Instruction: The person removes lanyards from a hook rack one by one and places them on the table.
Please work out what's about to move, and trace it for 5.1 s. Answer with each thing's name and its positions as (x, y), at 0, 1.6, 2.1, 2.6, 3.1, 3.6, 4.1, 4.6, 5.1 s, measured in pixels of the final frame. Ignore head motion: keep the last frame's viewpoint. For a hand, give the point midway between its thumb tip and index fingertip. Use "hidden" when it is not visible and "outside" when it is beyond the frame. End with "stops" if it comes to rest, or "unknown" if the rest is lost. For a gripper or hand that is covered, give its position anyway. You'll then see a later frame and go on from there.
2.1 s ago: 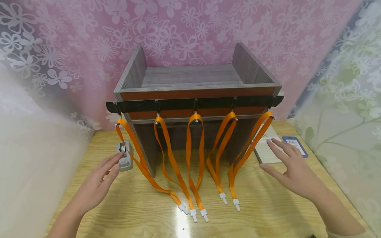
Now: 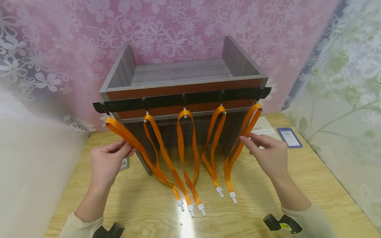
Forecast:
orange lanyard with white clip: (240, 145) (291, 122) (289, 142) (288, 157) (287, 171) (281, 177) (276, 180) stops
right hand: (247, 139) (299, 119) unknown

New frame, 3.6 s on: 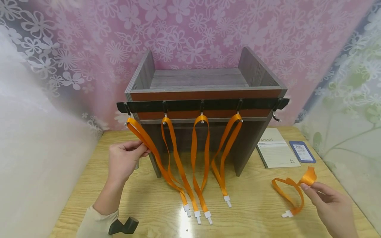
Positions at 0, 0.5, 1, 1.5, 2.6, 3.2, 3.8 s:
orange lanyard with white clip: (295, 188) (288, 191) (287, 193) (289, 194) (287, 198) stops
right hand: (305, 185) (297, 191) (291, 198) (287, 205) (293, 193) (286, 184) (275, 174)

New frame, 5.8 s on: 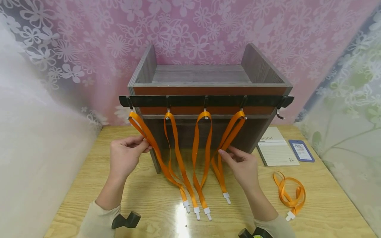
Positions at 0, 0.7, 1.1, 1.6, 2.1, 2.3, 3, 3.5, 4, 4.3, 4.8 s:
orange lanyard with white clip: (223, 151) (219, 149) (234, 144) (264, 133) (285, 154) (288, 167) (291, 178) (284, 183) (275, 190) (269, 192) (265, 194)
right hand: (225, 151) (224, 150) (237, 149) (268, 135) (301, 145) (307, 153) (305, 170) (293, 176) (284, 184) (280, 186) (276, 189)

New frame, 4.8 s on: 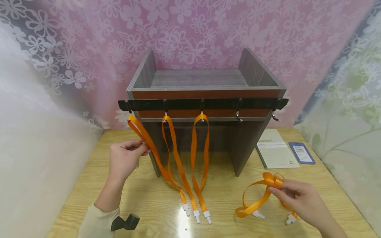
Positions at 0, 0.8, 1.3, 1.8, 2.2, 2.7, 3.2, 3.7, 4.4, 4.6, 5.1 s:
orange lanyard with white clip: (263, 196) (257, 200) (255, 200) (251, 199) (250, 199) (248, 203) stops
right hand: (275, 191) (268, 196) (264, 200) (265, 199) (267, 192) (272, 187) (269, 182) (256, 177) (243, 175) (238, 173) (225, 168)

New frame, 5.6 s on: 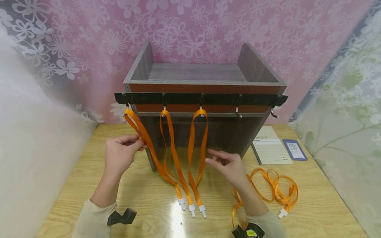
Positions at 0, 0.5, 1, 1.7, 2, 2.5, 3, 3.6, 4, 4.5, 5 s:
orange lanyard with white clip: (197, 161) (197, 161) (194, 158) (191, 157) (197, 152) (209, 139) (231, 139) (237, 164) (233, 174) (225, 186) (221, 190)
right hand: (211, 156) (206, 153) (198, 156) (193, 156) (201, 153) (213, 150) (231, 149) (241, 166) (237, 173) (229, 181) (223, 189)

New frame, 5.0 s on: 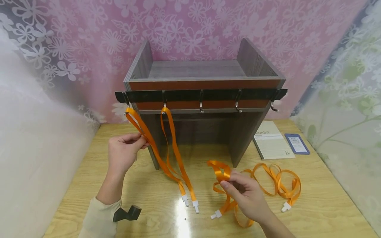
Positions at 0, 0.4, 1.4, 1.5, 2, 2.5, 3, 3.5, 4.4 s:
orange lanyard with white clip: (223, 185) (220, 187) (216, 193) (217, 194) (213, 192) stops
right hand: (225, 184) (221, 189) (218, 202) (218, 204) (220, 204) (223, 196) (225, 184) (232, 169) (254, 145)

